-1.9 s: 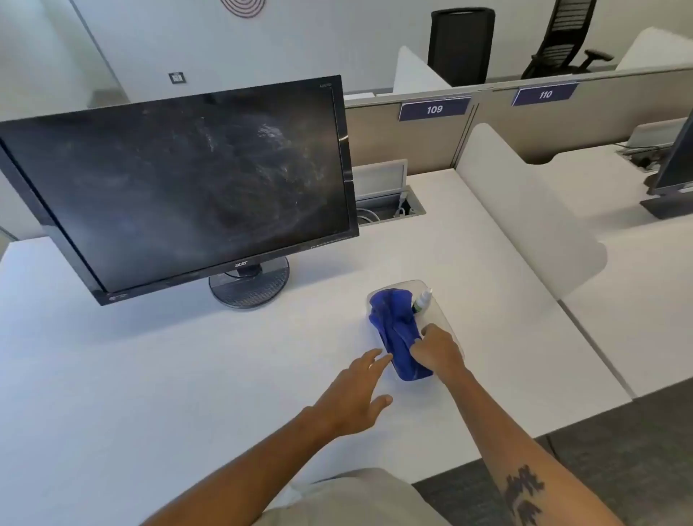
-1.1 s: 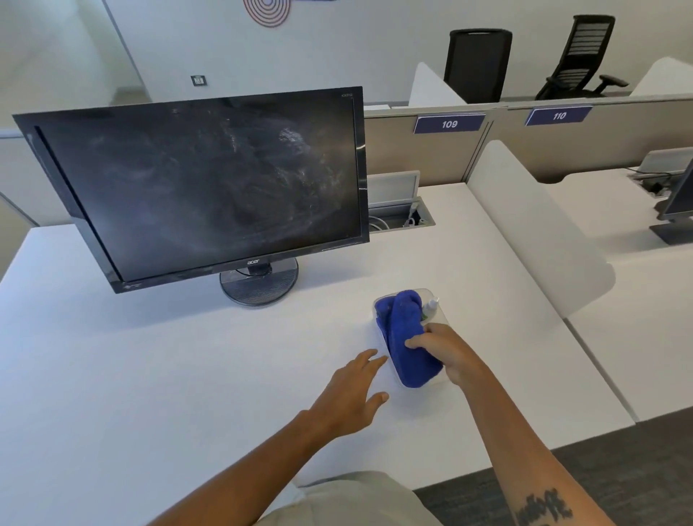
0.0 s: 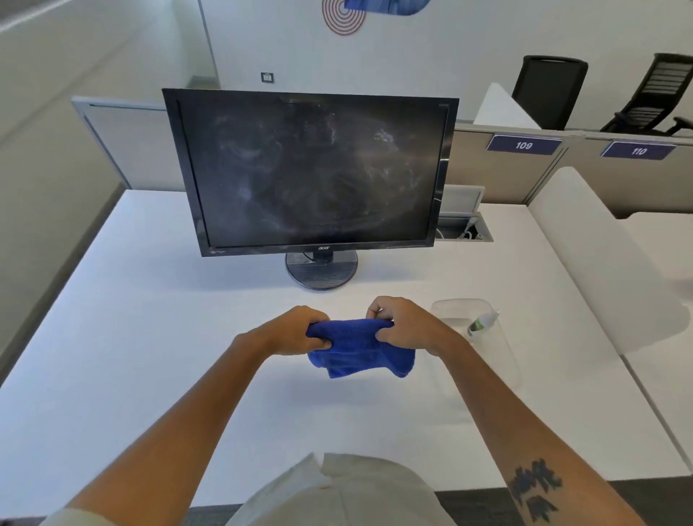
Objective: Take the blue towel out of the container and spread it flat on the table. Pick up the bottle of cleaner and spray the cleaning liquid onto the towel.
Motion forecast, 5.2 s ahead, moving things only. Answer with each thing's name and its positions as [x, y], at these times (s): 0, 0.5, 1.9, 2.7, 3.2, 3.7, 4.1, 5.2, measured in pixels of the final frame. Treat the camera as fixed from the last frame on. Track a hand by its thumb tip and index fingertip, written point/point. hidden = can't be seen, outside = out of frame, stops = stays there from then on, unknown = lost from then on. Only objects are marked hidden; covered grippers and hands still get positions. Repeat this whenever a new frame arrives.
blue microfiber towel: [360, 347] [338, 337] [340, 360] stops
small white spray bottle with green label: [482, 323] [482, 323] [480, 327] [465, 319] [405, 336] [375, 360] [376, 375] [402, 381]
left hand: [327, 342]/[330, 339] [301, 347]/[318, 328] [436, 413]/[448, 357] [453, 377]/[440, 348] [392, 361]/[386, 337] [371, 383]/[378, 383] [302, 391]/[313, 382] [269, 393]/[272, 382]
right hand: [385, 335]/[372, 325] [381, 347]/[365, 329] [485, 317]/[497, 307] [483, 305]/[478, 284] [427, 322]/[411, 300] [379, 329]/[360, 337] [369, 335]/[362, 369] [403, 345]/[401, 378]

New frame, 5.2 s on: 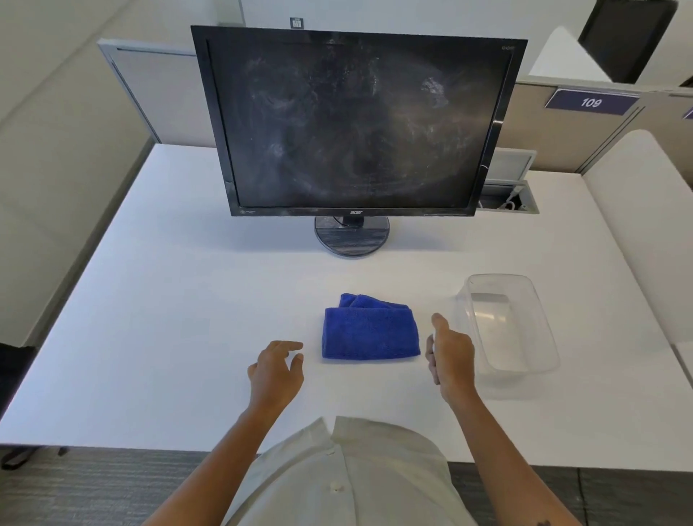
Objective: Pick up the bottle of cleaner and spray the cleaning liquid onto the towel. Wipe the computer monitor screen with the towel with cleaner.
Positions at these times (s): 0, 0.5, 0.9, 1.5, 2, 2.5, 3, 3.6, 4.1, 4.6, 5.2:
blue microfiber towel: [370, 329] [370, 329] [370, 329] [370, 329] [370, 329] [367, 323] [365, 334] [364, 339] [372, 342] [384, 274] [499, 109]
small white spray bottle with green label: [433, 356] [450, 362] [456, 354] [460, 346] [456, 348] [449, 348] [449, 348] [449, 348] [449, 348] [449, 348] hidden
left hand: [297, 355]/[300, 346] [323, 347]/[327, 336] [410, 357]/[417, 341] [452, 354]/[452, 338] [450, 356]/[448, 337] [397, 324]/[399, 305] [333, 316]/[344, 299] [338, 323]/[352, 307] [346, 320]/[352, 313] [354, 216]/[364, 204] outside
right hand: [437, 320]/[432, 352] [450, 325]/[442, 357] [442, 346]/[442, 340] [450, 356]/[453, 341] [445, 357]/[454, 334] [454, 319]/[467, 290] [382, 318]/[366, 296] [372, 324]/[360, 301] [371, 335]/[370, 326] [393, 247]/[384, 254] [508, 104]/[523, 97]

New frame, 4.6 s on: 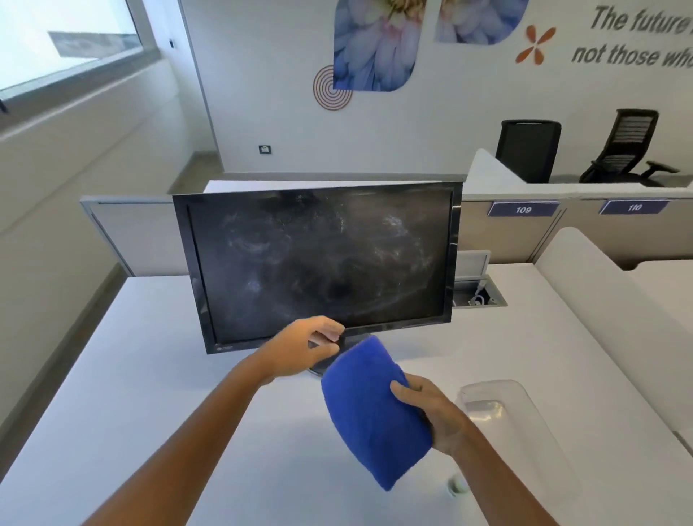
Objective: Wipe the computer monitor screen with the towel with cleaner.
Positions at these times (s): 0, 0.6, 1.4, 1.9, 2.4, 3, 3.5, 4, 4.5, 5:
blue microfiber towel: [375, 410] [453, 242] [257, 236] [338, 212] [241, 224] [233, 234] [227, 217] [227, 256] [224, 264] [239, 309]
left hand: [336, 349]/[345, 335] [196, 162]/[214, 173] [169, 158]/[228, 191] [171, 158]/[228, 188] [173, 157]/[227, 194] [169, 150]/[227, 192] [174, 149]/[227, 205] [161, 136]/[230, 189] [154, 134]/[225, 194] [169, 139]/[228, 194]
right hand: [381, 382]/[371, 384] [460, 237]/[470, 228] [257, 257]/[244, 234] [317, 242]/[318, 213] [231, 254]/[215, 227] [229, 256]/[214, 227] [230, 235]/[211, 216] [231, 267]/[210, 258] [227, 278]/[204, 261] [249, 325]/[222, 310]

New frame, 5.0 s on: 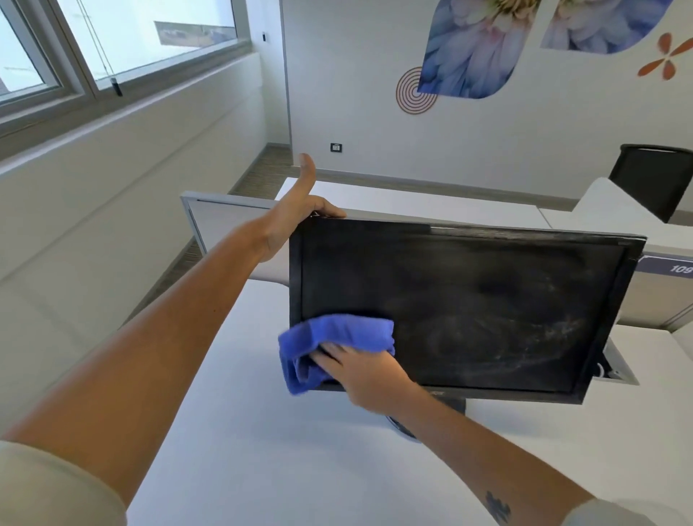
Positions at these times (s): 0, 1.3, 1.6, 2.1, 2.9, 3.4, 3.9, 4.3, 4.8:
blue microfiber towel: [330, 345] [433, 377] [472, 283] [469, 369] [584, 356] [591, 258] [578, 373] [560, 266] [479, 255]
left hand: [306, 155]/[351, 221] [337, 211]/[346, 211] [337, 211]/[346, 212] [336, 215]/[350, 218] [330, 215]/[343, 215] [319, 212]/[325, 211] [330, 210]/[341, 212] [328, 219]/[343, 220] [330, 213]/[342, 214]
right hand: [342, 368]/[315, 346] [445, 401]/[414, 379] [478, 302]/[452, 278] [466, 397]/[452, 361] [560, 325]/[588, 335] [565, 276]/[605, 259] [554, 366]/[572, 365] [520, 270]/[561, 258] [466, 277]/[481, 247]

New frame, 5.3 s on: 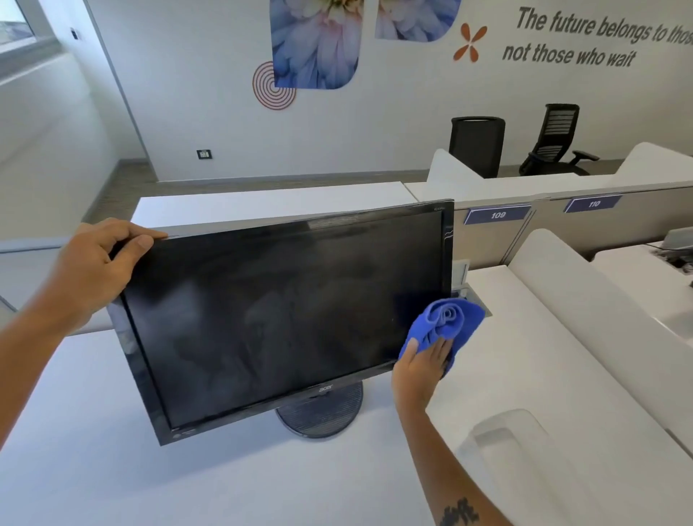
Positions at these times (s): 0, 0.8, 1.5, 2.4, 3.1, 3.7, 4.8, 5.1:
blue microfiber towel: [444, 329] [436, 328] [426, 351] [255, 405] [168, 430] [164, 426] [382, 357] [426, 346]
right hand: [417, 342]/[442, 329] [415, 351]/[442, 330] [415, 372]/[427, 365] [247, 423]/[264, 421] [150, 454]/[171, 452] [169, 467]/[168, 435] [389, 387]/[391, 366] [431, 372]/[438, 347]

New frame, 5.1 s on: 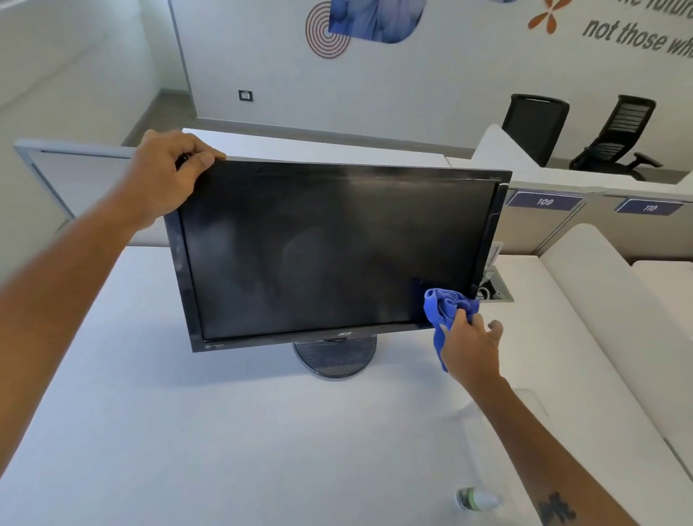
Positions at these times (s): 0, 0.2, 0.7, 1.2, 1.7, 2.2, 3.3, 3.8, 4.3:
blue microfiber towel: [447, 314] [449, 314] [444, 320] [358, 323] [244, 331] [186, 343] [405, 329] [231, 337] [236, 352]
right hand: [447, 340]/[459, 318] [452, 340]/[460, 322] [440, 315]/[452, 309] [359, 335]/[372, 334] [246, 360]/[256, 346] [197, 370]/[206, 358] [389, 338]/[401, 335] [232, 365]/[219, 355] [235, 363]/[228, 344]

